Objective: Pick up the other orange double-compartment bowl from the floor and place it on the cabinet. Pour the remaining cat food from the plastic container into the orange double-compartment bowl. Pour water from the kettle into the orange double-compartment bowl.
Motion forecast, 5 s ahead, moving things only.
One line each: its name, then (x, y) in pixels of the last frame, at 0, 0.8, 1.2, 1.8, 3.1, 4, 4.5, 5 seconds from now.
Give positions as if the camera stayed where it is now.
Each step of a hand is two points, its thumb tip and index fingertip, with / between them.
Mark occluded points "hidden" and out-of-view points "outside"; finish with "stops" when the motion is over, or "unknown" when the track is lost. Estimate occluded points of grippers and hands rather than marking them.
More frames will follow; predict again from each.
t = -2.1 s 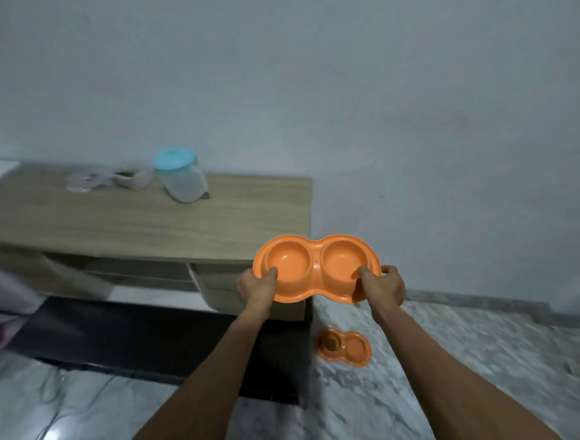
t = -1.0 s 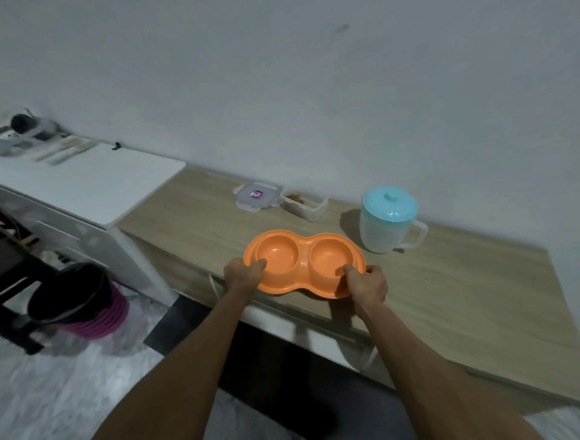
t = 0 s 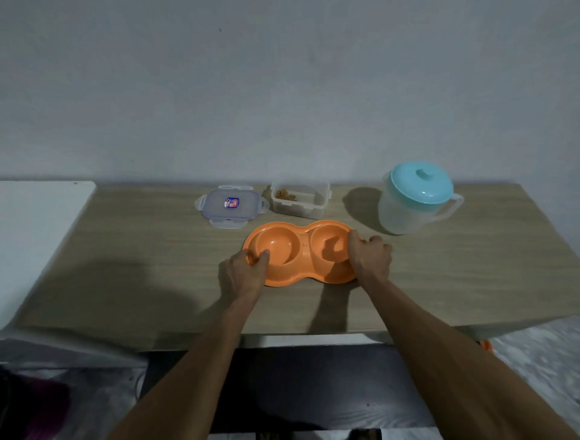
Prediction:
clear plastic food container: (300, 200) (299, 199) (304, 194) (288, 219) (297, 192) (294, 199) stops
left hand: (267, 248)/(251, 256) (292, 279)/(250, 240) (290, 280)/(248, 241) (290, 279)/(251, 243) (290, 279)/(252, 244) (287, 277)/(250, 243) (327, 271)/(293, 225) (342, 268)/(310, 227)
right hand: (354, 232)/(368, 243) (322, 190)/(324, 196) (325, 193)/(335, 200) (303, 235)/(315, 231) (315, 190)/(330, 191) (316, 193)/(320, 201) (402, 144)/(392, 148) (458, 188)/(442, 196)

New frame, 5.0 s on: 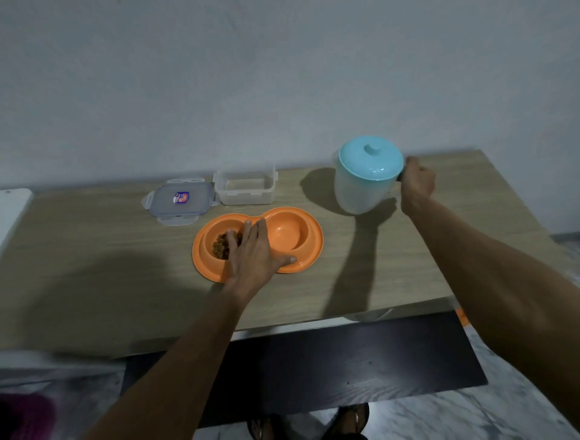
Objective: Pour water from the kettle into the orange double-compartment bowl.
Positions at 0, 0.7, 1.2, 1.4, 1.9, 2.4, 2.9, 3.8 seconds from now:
plastic pitcher with blue lid: (367, 174) (341, 178) (317, 198) (312, 202) (310, 205) (311, 202) stops
left hand: (295, 255)/(260, 216) (295, 257)/(261, 218) (288, 260)/(260, 217) (285, 259)/(260, 218) (281, 260)/(262, 219) stops
right hand: (411, 160)/(396, 170) (368, 145)/(381, 160) (326, 153)/(343, 172) (315, 153)/(333, 175) (307, 154)/(324, 176) (302, 152)/(320, 174) (299, 150)/(317, 172) (295, 154)/(312, 175)

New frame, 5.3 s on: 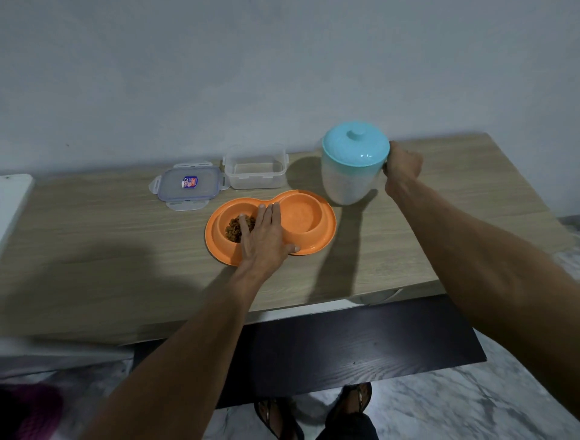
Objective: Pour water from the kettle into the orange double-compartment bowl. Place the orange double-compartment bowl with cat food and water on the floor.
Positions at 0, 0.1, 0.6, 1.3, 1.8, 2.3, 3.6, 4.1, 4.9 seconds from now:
orange double-compartment pet bowl: (271, 226) (271, 226) (269, 226) (270, 229) (323, 253) (534, 312) outside (569, 276) (504, 290)
left hand: (299, 244)/(274, 201) (298, 244)/(273, 201) (301, 240)/(269, 197) (230, 229)/(213, 237) (279, 249)/(266, 254) (470, 293)/(441, 296) outside (539, 277)/(535, 282) (486, 293)/(476, 295)
right hand: (381, 152)/(390, 157) (382, 152)/(388, 157) (406, 165)/(389, 175) (312, 218)/(330, 224) (370, 242)/(385, 249) outside outside outside (523, 292)/(527, 293)

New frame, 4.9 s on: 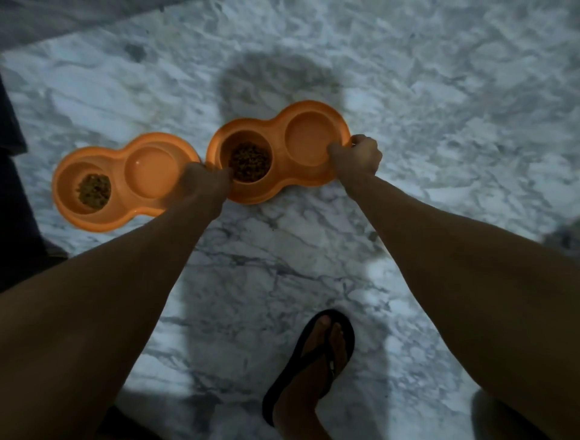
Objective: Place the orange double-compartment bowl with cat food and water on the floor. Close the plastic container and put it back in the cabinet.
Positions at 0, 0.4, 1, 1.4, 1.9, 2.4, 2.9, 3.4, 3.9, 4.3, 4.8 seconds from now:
left hand: (234, 165)/(219, 174) (233, 167)/(223, 173) outside unknown
right hand: (332, 147)/(341, 150) (332, 153)/(339, 152) outside/(302, 24) unknown

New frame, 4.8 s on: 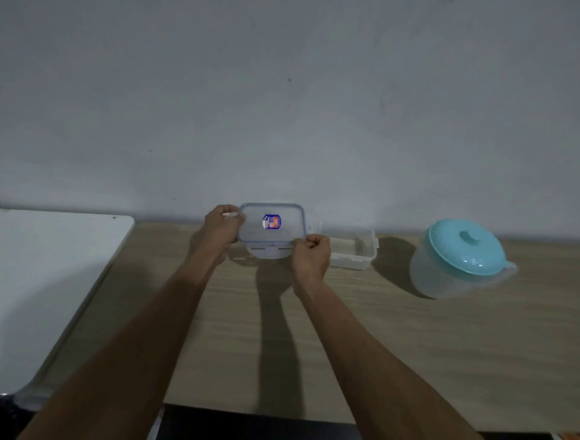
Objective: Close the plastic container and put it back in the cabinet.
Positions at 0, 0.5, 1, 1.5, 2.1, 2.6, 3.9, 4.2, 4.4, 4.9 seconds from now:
clear plastic food container: (349, 249) (349, 249) (349, 249) (343, 253) (342, 256) (342, 256) (341, 261) (343, 294) (357, 339) outside
clip-lock container lid with sticker: (272, 224) (349, 234) (345, 236) (345, 236) (344, 238) (345, 237) (344, 245) (346, 277) (361, 321) outside
left hand: (243, 215)/(240, 211) (321, 228)/(319, 220) (318, 229)/(315, 222) (322, 230)/(317, 221) (323, 231)/(315, 222) (322, 230)/(310, 223) (320, 244)/(317, 251) (316, 274)/(313, 288) (321, 316)/(319, 338) outside
right hand: (297, 242)/(304, 240) (373, 254)/(376, 252) (369, 249)/(380, 245) (341, 269)/(347, 215) (342, 267)/(344, 219) (344, 269)/(341, 214) (352, 251)/(366, 252) (355, 288)/(369, 279) (371, 335)/(384, 323) outside

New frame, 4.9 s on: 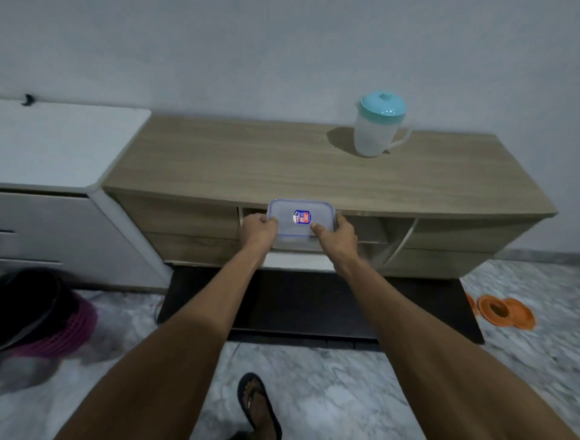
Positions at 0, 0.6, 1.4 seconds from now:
clear plastic food container: (301, 231) (283, 247) (279, 216)
clip-lock container lid with sticker: (302, 217) (284, 237) (280, 208)
left hand: (273, 221)/(276, 227) (268, 238)/(266, 233) (265, 220)/(260, 219)
right hand: (312, 224)/(322, 219) (291, 241)/(299, 238) (286, 212)/(302, 207)

